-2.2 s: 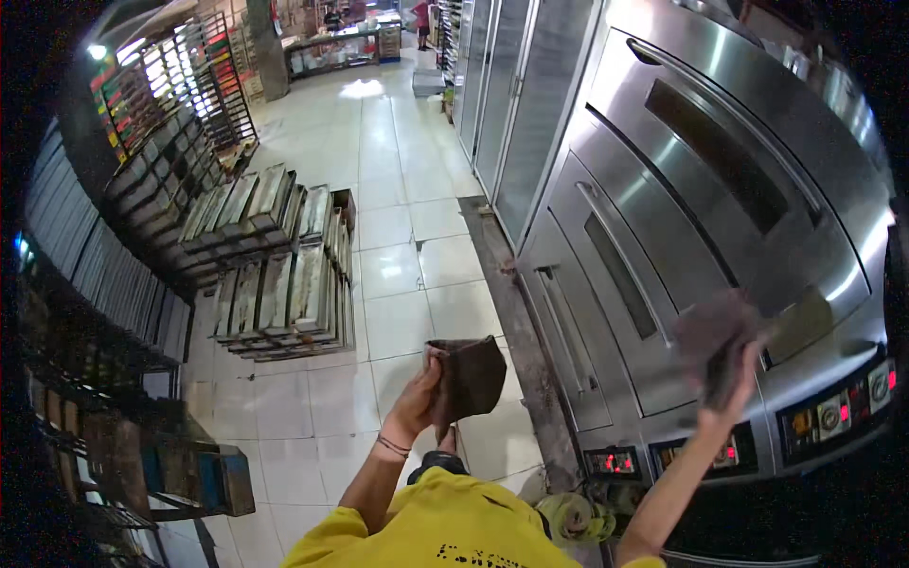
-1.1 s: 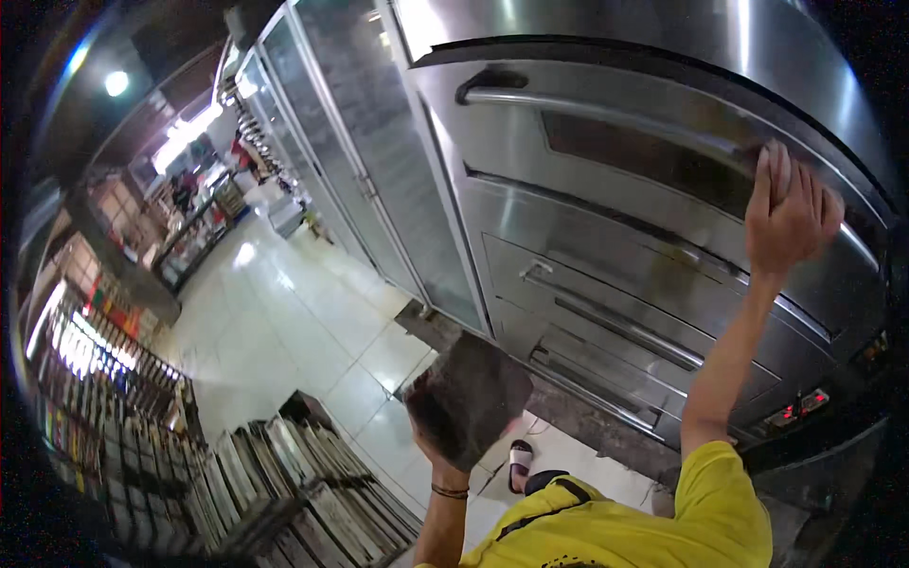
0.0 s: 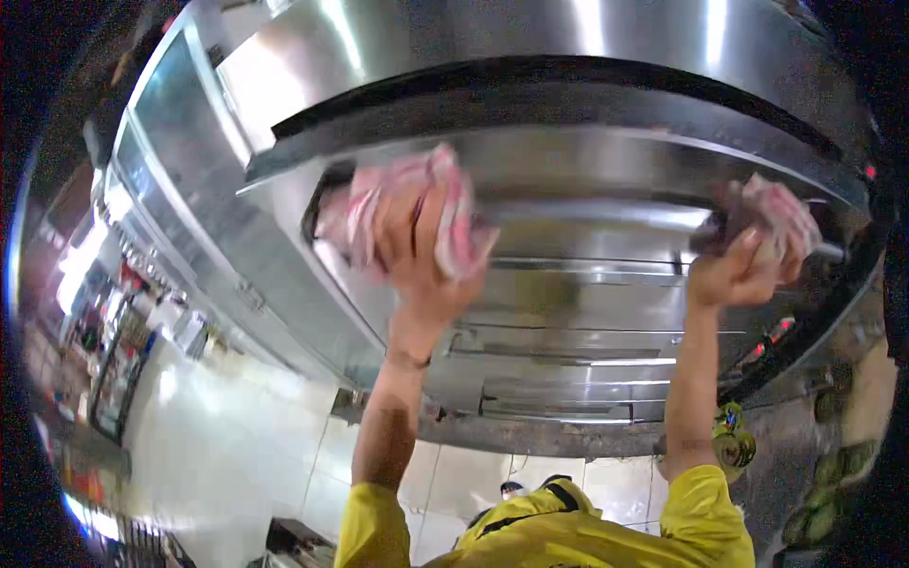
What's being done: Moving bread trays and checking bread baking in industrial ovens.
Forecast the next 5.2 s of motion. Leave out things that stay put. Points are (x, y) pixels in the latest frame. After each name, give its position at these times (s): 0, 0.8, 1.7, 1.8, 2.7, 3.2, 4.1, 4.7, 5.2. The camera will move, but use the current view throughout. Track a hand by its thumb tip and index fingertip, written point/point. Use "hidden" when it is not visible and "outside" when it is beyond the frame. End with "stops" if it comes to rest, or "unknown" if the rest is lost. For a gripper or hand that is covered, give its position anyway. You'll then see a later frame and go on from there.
brown and pink oven pad: (405, 216) (487, 85) outside outside outside outside outside outside outside
brown and pink oven pad: (760, 220) (589, 298) (576, 321) (566, 340) (542, 299) (578, 236) (416, 441) (408, 402) (377, 508)
steel oven door with window and handle: (582, 220) (626, 166) (639, 118) (639, 118) (639, 118) (639, 118) hidden hidden hidden
steel oven door with window and handle: (568, 355) (568, 355) (557, 384) (553, 389) (551, 371) (563, 292) hidden hidden hidden
left hand: (492, 229)/(457, 179) (535, 97)/(523, 64) outside outside outside outside outside outside outside
right hand: (746, 225)/(746, 195) (584, 317)/(584, 296) (580, 334)/(592, 327) (566, 351)/(578, 343) (553, 304)/(559, 295) (578, 240)/(580, 232) (404, 422)/(401, 426) (389, 383)/(392, 391) (370, 504)/(375, 507)

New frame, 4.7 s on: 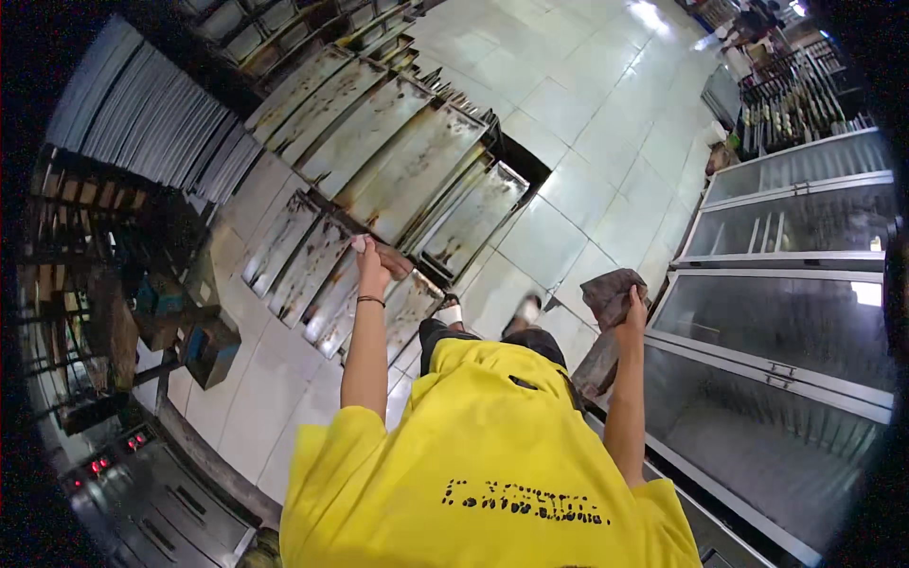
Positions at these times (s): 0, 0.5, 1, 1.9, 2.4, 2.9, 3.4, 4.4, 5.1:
brown and pink oven pad: (384, 258) (367, 316) (368, 384) (374, 367) (364, 390) (368, 405) (359, 421) (399, 324) (409, 425)
brown and pink oven pad: (612, 297) (526, 209) (463, 231) (492, 212) (569, 254) (568, 255) (604, 212) (560, 286) (537, 304)
stained metal loaf pan lid: (476, 217) (476, 217) (476, 217) (476, 217) (476, 217) (501, 267) (543, 234) (468, 254) (468, 254)
stained metal loaf pan lid: (402, 312) (402, 312) (402, 312) (402, 312) (402, 312) (402, 312) (402, 312) (402, 312) (410, 353)
left hand: (370, 234)/(382, 243) (351, 303)/(364, 306) (344, 373)/(353, 371) (351, 358)/(359, 360) (344, 375)/(351, 379) (348, 391)/(351, 393) (335, 404)/(338, 407) (385, 300)/(387, 300) (398, 420)/(400, 416)
right hand: (639, 293)/(629, 287) (534, 206)/(527, 206) (461, 240)/(463, 238) (490, 219)/(485, 213) (564, 248)/(561, 250) (567, 257)/(568, 247) (603, 209)/(600, 204) (567, 279)/(560, 274) (537, 294)/(534, 293)

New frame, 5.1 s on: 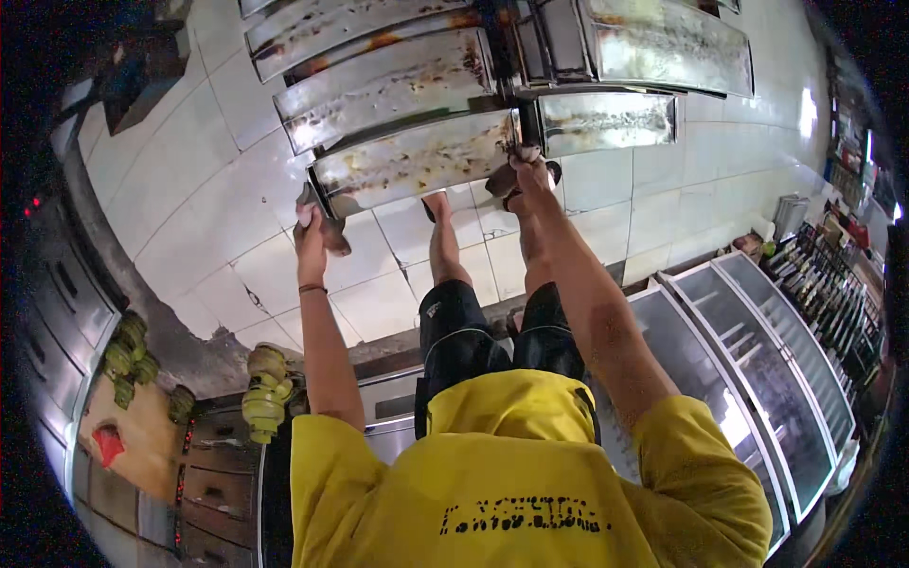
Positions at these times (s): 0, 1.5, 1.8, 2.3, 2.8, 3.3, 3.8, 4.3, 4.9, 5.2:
brown and pink oven pad: (324, 223) (340, 222) (339, 219) (304, 210) (325, 143) (365, 69) (282, 105) (217, 270) (202, 309) (162, 334)
brown and pink oven pad: (516, 172) (659, 198) (554, 197) (487, 174) (465, 155) (485, 124) (446, 106) (326, 86) (243, 132) (197, 160)
stained metal loaf pan lid: (415, 160) (554, 170) (438, 168) (418, 32) (418, 32) (418, 32) (418, 32) (418, 32) hidden hidden
left hand: (315, 213)/(319, 208) (345, 209)/(341, 199) (342, 206)/(340, 196) (302, 201)/(300, 191) (314, 139)/(314, 131) (311, 72)/(332, 56) (233, 110)/(248, 77) (213, 297)/(205, 281) (194, 340)/(183, 328) (159, 354)/(144, 336)
right hand: (523, 164)/(519, 160) (664, 193)/(660, 188) (552, 186)/(549, 179) (499, 162)/(487, 173) (482, 154)/(479, 144) (526, 141)/(507, 120) (483, 72)/(450, 60) (354, 53)/(326, 56) (255, 92)/(239, 108) (190, 122)/(181, 145)

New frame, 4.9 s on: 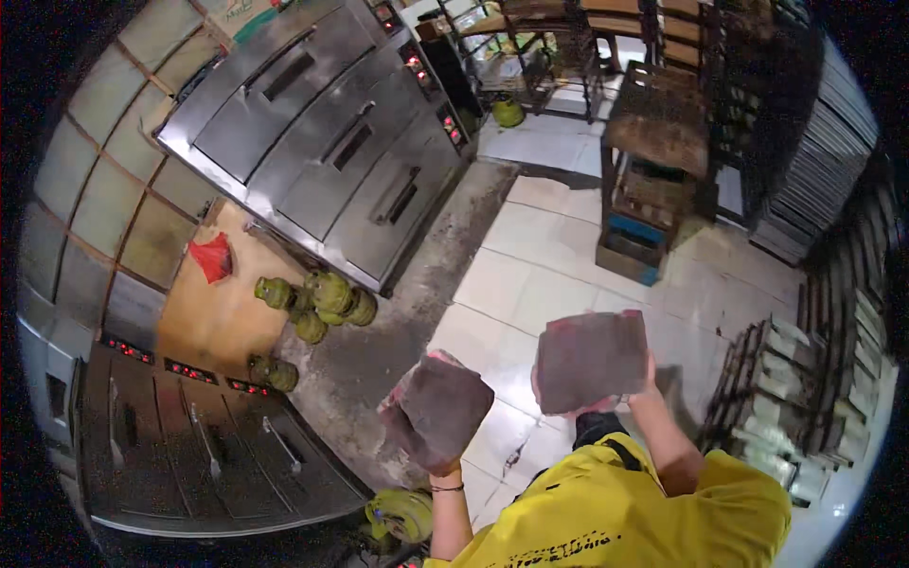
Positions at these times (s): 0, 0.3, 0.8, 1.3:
brown and pink oven pad: (438, 409) (422, 376) (425, 369) (459, 279)
brown and pink oven pad: (592, 362) (572, 340) (594, 328) (600, 323)
left hand: (393, 405)/(403, 389) (390, 373)/(405, 347) (380, 378)/(383, 362) (429, 252)/(453, 249)
right hand: (629, 350)/(609, 345) (605, 316)/(572, 313) (598, 271)/(577, 271) (635, 318)/(618, 308)

